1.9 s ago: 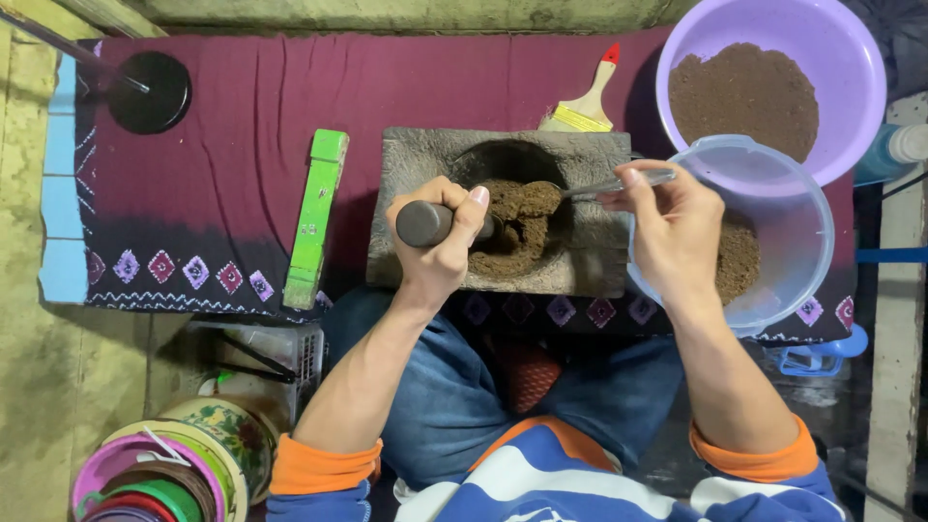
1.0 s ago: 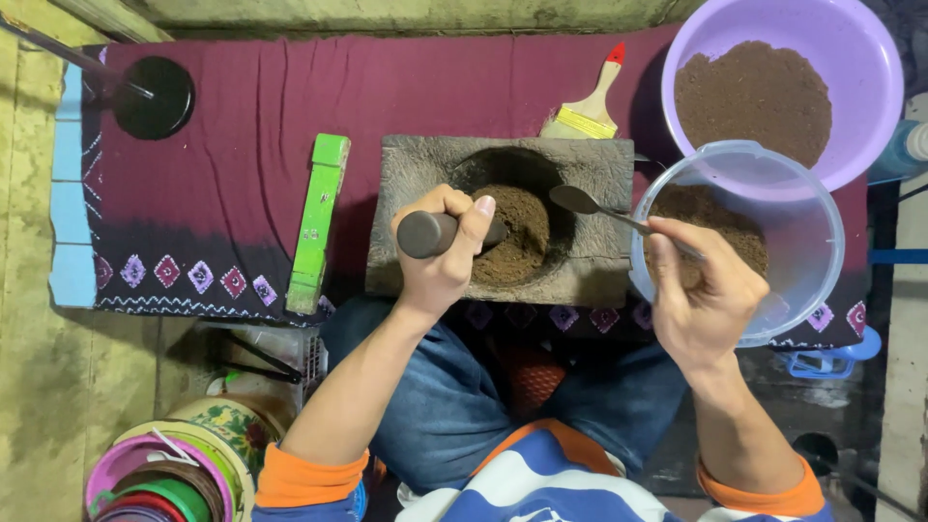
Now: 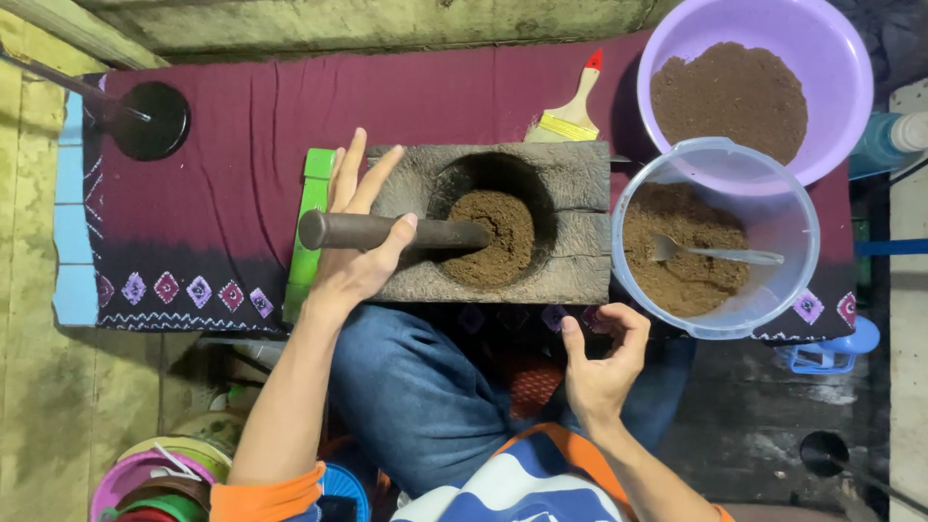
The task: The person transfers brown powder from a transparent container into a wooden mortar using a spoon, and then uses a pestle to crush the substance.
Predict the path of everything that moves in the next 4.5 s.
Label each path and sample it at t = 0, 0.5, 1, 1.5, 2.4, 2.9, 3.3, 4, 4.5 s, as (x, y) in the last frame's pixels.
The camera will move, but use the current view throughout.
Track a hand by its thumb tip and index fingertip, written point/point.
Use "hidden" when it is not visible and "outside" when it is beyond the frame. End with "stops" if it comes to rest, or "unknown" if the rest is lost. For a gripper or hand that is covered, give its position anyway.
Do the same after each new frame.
dark cylindrical pestle: (392, 232) (387, 208) (402, 205) (393, 245) (397, 275) (414, 294) (436, 300) (412, 348) (415, 330)
metal spoon: (713, 252) (713, 252) (713, 252) (713, 252) (713, 252) (703, 250) (699, 244) (683, 244) (681, 242)
rectangular wooden mortar: (486, 222) (483, 221) (490, 225) (482, 260) (483, 280) (475, 280) stops
left hand: (415, 222)/(399, 154) (393, 200)/(380, 115) (396, 200)/(418, 171) (373, 238)/(393, 239) (392, 263)/(400, 252) (460, 289)/(458, 296) (491, 303)/(468, 314) (468, 369)/(437, 362) (475, 338)/(443, 344)
right hand: (568, 319)/(604, 308) (586, 308)/(603, 260) (591, 318)/(622, 281) (582, 353)/(614, 301) (622, 370)/(626, 365) (719, 254)/(722, 230) (711, 254)/(709, 239) (698, 243)/(687, 234) (693, 245)/(682, 239)

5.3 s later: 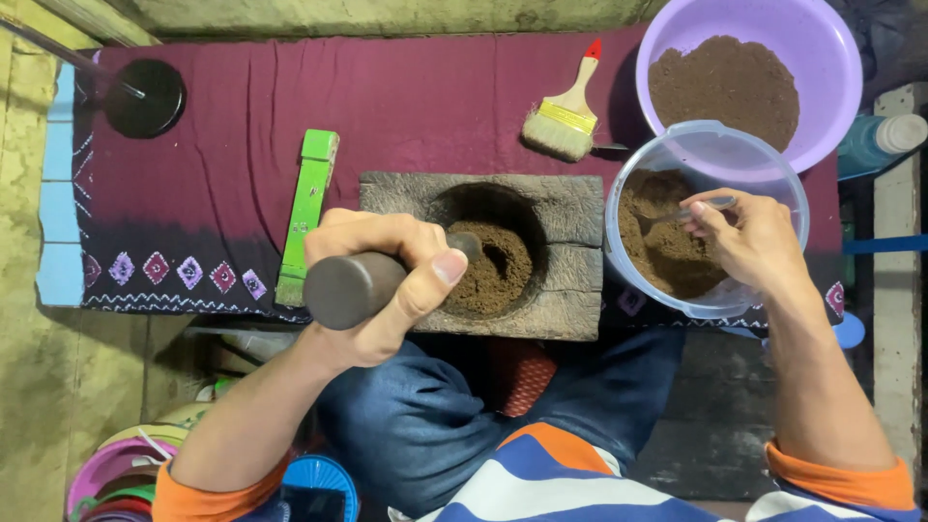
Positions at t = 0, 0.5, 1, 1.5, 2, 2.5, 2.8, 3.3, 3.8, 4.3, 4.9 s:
dark cylindrical pestle: (380, 277) (457, 208) (452, 253) (408, 279) (471, 245) (463, 257) (391, 264) (411, 226) (396, 236) (315, 277) (445, 278)
metal spoon: (682, 215) (683, 220) (692, 220) (689, 222) (697, 218) (735, 218) (762, 209) (755, 193) (581, 213) (519, 236) (747, 210)
left hand: (459, 252)/(414, 299) (510, 189)/(487, 224) (513, 237)/(487, 270) (487, 244)/(450, 292) (536, 236)/(504, 266) (527, 247)/(498, 280) (465, 222)/(442, 274) (455, 196)/(439, 232) (445, 202)/(429, 241) (351, 221)/(338, 272) (496, 246)/(476, 281)
right hand: (693, 203)/(680, 209) (699, 202)/(686, 212) (710, 201)/(692, 213) (712, 200)/(698, 210) (718, 197)/(703, 207) (767, 199)/(747, 208) (815, 187)/(789, 195) (818, 162)/(789, 174) (613, 181)/(597, 190) (536, 243)/(528, 231) (798, 217)/(786, 212)

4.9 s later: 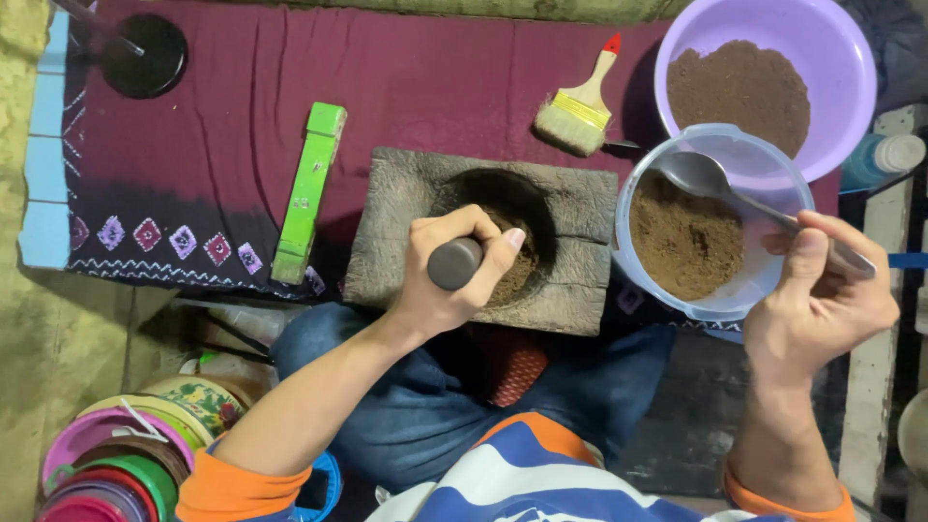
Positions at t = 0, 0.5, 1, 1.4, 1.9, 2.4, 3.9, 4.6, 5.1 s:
dark cylindrical pestle: (461, 261) (450, 245) (446, 236) (486, 247) (478, 240) (458, 252) (383, 252) (470, 239) (465, 225)
metal spoon: (766, 213) (703, 226) (706, 231) (709, 234) (713, 235) (734, 232) (568, 209) (763, 212) (692, 221)
left hand: (517, 233)/(492, 267) (505, 217)/(483, 254) (501, 192)/(475, 243) (541, 224)/(512, 259) (529, 216)/(500, 248) (514, 211)/(488, 262) (440, 188)/(424, 254) (527, 206)/(496, 246) (522, 196)/(488, 235)
right hand: (819, 223)/(806, 217) (708, 218)/(696, 217) (717, 219)/(704, 224) (722, 222)/(708, 225) (732, 221)/(715, 227) (765, 215)/(750, 218) (590, 207)/(579, 199) (809, 214)/(795, 209) (699, 208)/(689, 213)

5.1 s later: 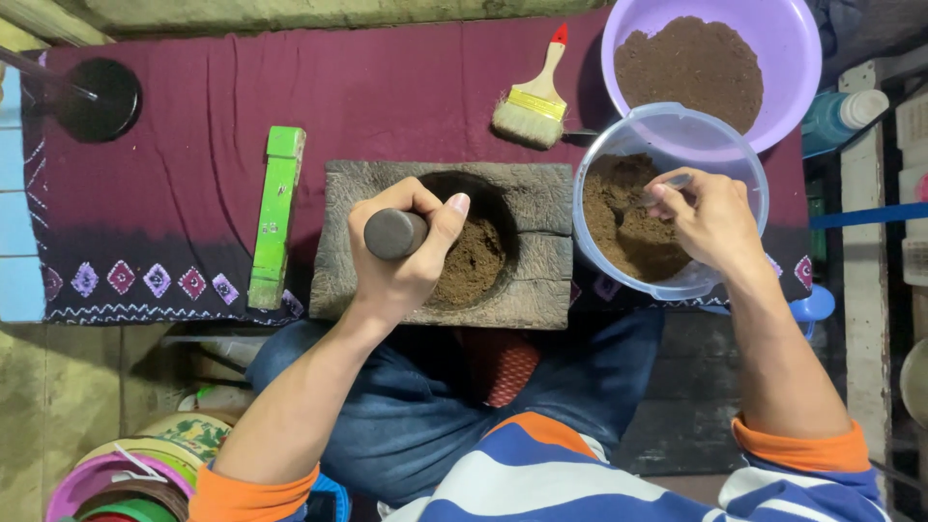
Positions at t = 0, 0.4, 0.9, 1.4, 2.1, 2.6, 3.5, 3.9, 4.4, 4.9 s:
dark cylindrical pestle: (407, 232) (396, 225) (405, 197) (432, 197) (355, 232) (363, 167) (344, 194) (401, 167) (393, 193) (482, 178)
metal spoon: (652, 200) (658, 204) (672, 200) (698, 202) (667, 198) (595, 199) (496, 230) (579, 230) (683, 218) (685, 204)
left hand: (461, 197)/(432, 239) (441, 180)/(420, 230) (467, 160)/(455, 197) (483, 167)/(459, 203) (408, 177)/(405, 227) (377, 107)/(379, 143) (407, 138)/(402, 189) (453, 135)/(435, 175) (451, 146)/(427, 202) (543, 175)/(510, 204)
right hand: (657, 187)/(649, 193) (673, 182)/(663, 192) (694, 175)/(682, 186) (733, 178)/(720, 187) (713, 170)/(700, 175) (632, 170)/(620, 176) (526, 258)/(516, 250) (620, 251)/(614, 242) (710, 216)/(704, 209) (716, 196)/(711, 192)

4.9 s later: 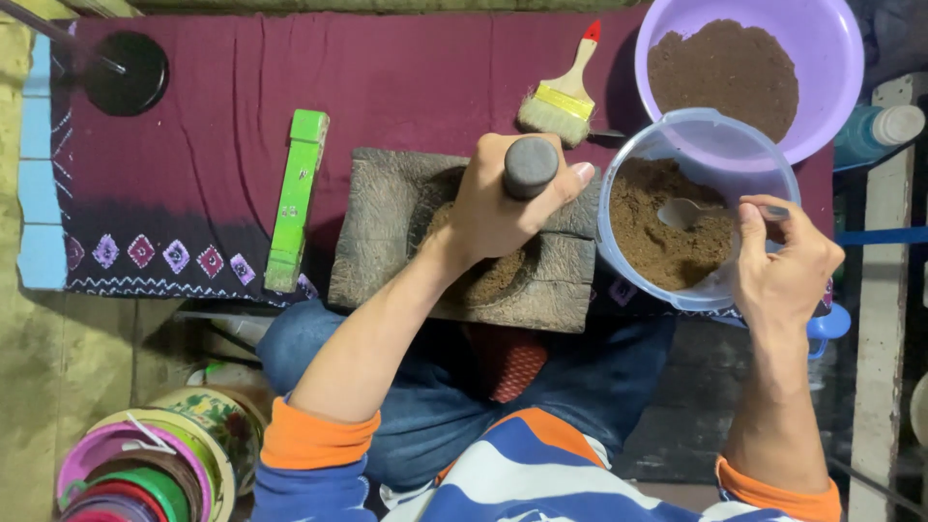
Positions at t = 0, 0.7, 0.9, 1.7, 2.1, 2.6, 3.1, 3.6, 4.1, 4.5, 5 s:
dark cylindrical pestle: (522, 177) (488, 199) (478, 200) (396, 252) (450, 255) (441, 269) (441, 279) (463, 243) (422, 283) (412, 242) (406, 245)
metal spoon: (716, 213) (676, 233) (691, 226) (713, 216) (711, 215) (732, 218) (747, 222) (760, 217) (712, 211) (586, 212) (531, 233)
left hand: (585, 177)/(548, 205) (558, 191)/(521, 224) (544, 183)/(511, 219) (490, 209)/(457, 264) (503, 227)/(477, 264) (485, 235)/(463, 277) (495, 238)/(485, 272) (513, 215)/(491, 249) (466, 244)/(444, 287) (446, 193)/(441, 238) (439, 195)/(436, 241)
right hand: (750, 207)/(745, 203) (686, 219)/(675, 218) (695, 215)/(683, 221) (730, 196)/(719, 204) (730, 192)/(718, 202) (775, 196)/(765, 204) (793, 203)/(784, 209) (810, 198)/(794, 206) (762, 182)/(748, 190) (617, 182)/(609, 185) (551, 236)/(544, 232)

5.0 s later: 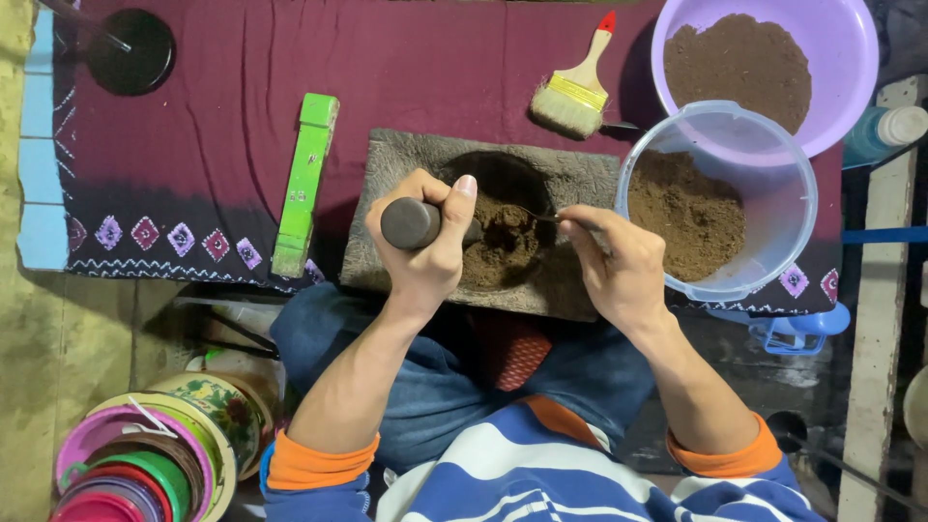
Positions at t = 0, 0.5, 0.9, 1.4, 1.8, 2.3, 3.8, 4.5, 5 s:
dark cylindrical pestle: (426, 226) (423, 229) (413, 239) (464, 214) (450, 215) (453, 217) (465, 194) (473, 196) (466, 234)
metal spoon: (548, 219) (646, 275) (604, 296) (631, 290) (625, 286) (624, 242) (602, 262) (544, 272) (641, 261)
left hand: (462, 176)/(456, 223) (459, 173)/(456, 228) (431, 183)/(429, 235) (512, 170)/(487, 219) (496, 171)/(478, 217) (494, 165)/(487, 211) (507, 148)/(494, 192) (521, 151)/(508, 196) (545, 166)/(509, 231)
right hand: (568, 223)/(561, 218) (671, 319)/(668, 304) (609, 341)/(605, 326) (648, 361)/(650, 344) (632, 352)/(631, 336) (624, 283)/(621, 267) (602, 309)/(600, 295) (558, 307)/(554, 295) (672, 326)/(666, 306)

